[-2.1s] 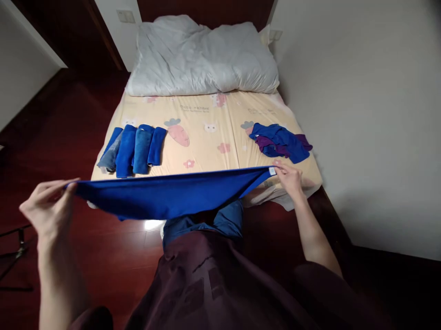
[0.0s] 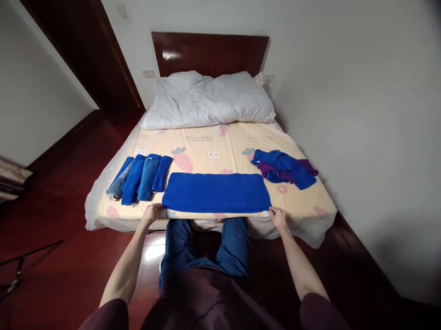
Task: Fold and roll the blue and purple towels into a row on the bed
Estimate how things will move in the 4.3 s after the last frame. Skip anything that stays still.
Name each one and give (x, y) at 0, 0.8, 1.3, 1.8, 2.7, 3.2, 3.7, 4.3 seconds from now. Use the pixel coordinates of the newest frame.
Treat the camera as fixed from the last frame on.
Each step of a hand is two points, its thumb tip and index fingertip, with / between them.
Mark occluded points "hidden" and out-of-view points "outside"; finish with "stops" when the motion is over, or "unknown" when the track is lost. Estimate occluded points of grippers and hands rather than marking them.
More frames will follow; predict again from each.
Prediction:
left hand: (162, 207)/(164, 207) (168, 196)/(171, 195) (175, 175)/(176, 172) (176, 173)/(175, 172) (182, 168)/(180, 166) (184, 174)/(178, 168) (185, 176)/(180, 170) (174, 214)/(167, 206)
right hand: (270, 210)/(267, 209) (266, 197)/(264, 192) (263, 168)/(261, 164) (256, 171)/(259, 173) (258, 169)/(258, 168) (255, 173)/(257, 168) (258, 170)/(262, 167) (267, 207)/(271, 200)

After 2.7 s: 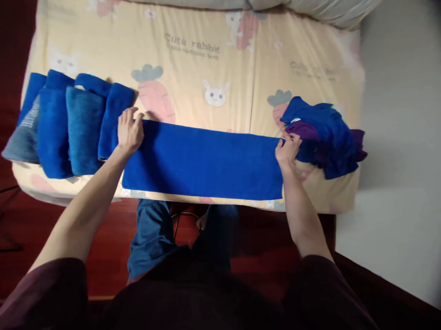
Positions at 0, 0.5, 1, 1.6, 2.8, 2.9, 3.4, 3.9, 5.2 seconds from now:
left hand: (145, 121)/(144, 116) (152, 134)/(141, 119) (153, 140)/(143, 125) (136, 204)/(123, 190) (153, 238)/(158, 223) (152, 237)/(156, 223) (152, 235)/(156, 222) (157, 225)/(162, 219) (213, 125)/(212, 121)
right hand: (281, 140)/(280, 136) (271, 145)/(278, 136) (279, 142)/(287, 135) (271, 202)/(280, 192) (202, 220)/(202, 215) (201, 213)/(202, 211) (204, 198)/(204, 200) (207, 197)/(205, 197) (208, 198)/(204, 194)

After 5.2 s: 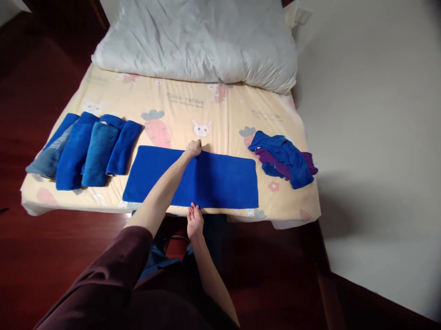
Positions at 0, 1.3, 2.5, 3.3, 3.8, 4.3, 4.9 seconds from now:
blue towel: (194, 178) (209, 171) (166, 264) (179, 156) (180, 183) (182, 182) (181, 187)
left hand: (201, 149)/(201, 147) (177, 97)/(173, 99) outside/(4, 266) (69, 130)/(79, 110) (150, 210)/(148, 200) (146, 207)/(144, 196) (147, 214)/(147, 203)
right hand: (198, 207)/(194, 205) (259, 204)/(261, 194) (281, 288)/(284, 246) (260, 146)/(268, 134) (204, 211)/(209, 209) (210, 209)/(217, 208) (209, 214)/(214, 210)

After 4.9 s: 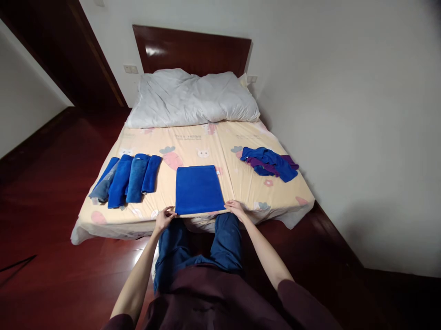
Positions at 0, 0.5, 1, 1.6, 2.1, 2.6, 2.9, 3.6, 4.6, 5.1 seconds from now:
left hand: (178, 213)/(174, 207) (177, 190)/(174, 188) (180, 167)/(176, 165) (179, 164)/(175, 162) (181, 169)/(180, 169) (194, 168)/(193, 163) (193, 170)/(190, 164) (194, 200)/(195, 191) (176, 204)/(176, 207) (175, 206)/(172, 210)
right hand: (224, 206)/(227, 204) (217, 184)/(222, 183) (212, 164)/(216, 166) (215, 164)/(216, 164) (213, 167)/(214, 167) (200, 169)/(199, 163) (206, 168)/(208, 162) (206, 196)/(205, 187) (221, 200)/(222, 202) (221, 202)/(223, 205)

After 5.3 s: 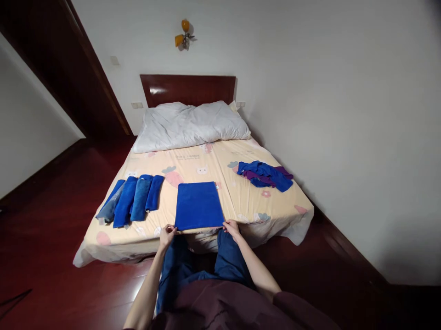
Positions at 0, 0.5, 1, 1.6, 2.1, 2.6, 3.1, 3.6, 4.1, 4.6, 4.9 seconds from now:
left hand: (177, 227)/(174, 229) (179, 232)/(180, 228) (175, 229)/(181, 225) (178, 226)/(181, 223) (178, 218)/(178, 220) (178, 219)/(177, 220) (177, 220)/(176, 217) (196, 231)/(201, 220) (180, 224)/(187, 214) (174, 237)/(182, 224) (176, 231)/(179, 224)
right hand: (222, 222)/(224, 223) (222, 226)/(219, 224) (224, 225)/(217, 218) (224, 221)/(220, 218) (220, 213)/(222, 218) (222, 215)/(223, 219) (225, 215)/(226, 212) (210, 226)/(206, 217) (220, 220)/(214, 212) (225, 226)/(218, 220) (224, 224)/(220, 219)

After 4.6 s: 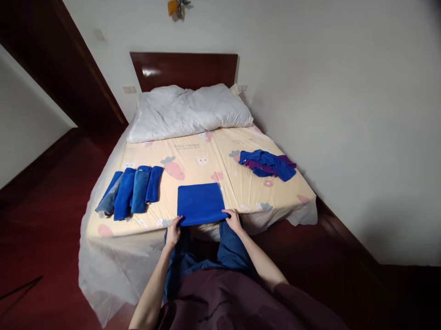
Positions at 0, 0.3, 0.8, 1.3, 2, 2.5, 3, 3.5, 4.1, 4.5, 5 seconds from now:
left hand: (177, 229)/(184, 216) (177, 223)/(181, 216) (178, 216)/(178, 216) (178, 216)/(175, 213) (181, 219)/(186, 209) (177, 223)/(181, 215) (178, 216)/(178, 216) (178, 215)/(175, 215) (178, 215)/(173, 218) (179, 221)/(176, 215) (180, 221)/(185, 209)
right hand: (227, 217)/(221, 211) (226, 215)/(222, 211) (225, 209)/(225, 214) (228, 210)/(228, 209) (224, 213)/(218, 205) (228, 216)/(222, 211) (225, 208)/(227, 214) (225, 208)/(227, 214) (224, 208)/(226, 214) (225, 211)/(223, 206) (222, 214)/(217, 205)

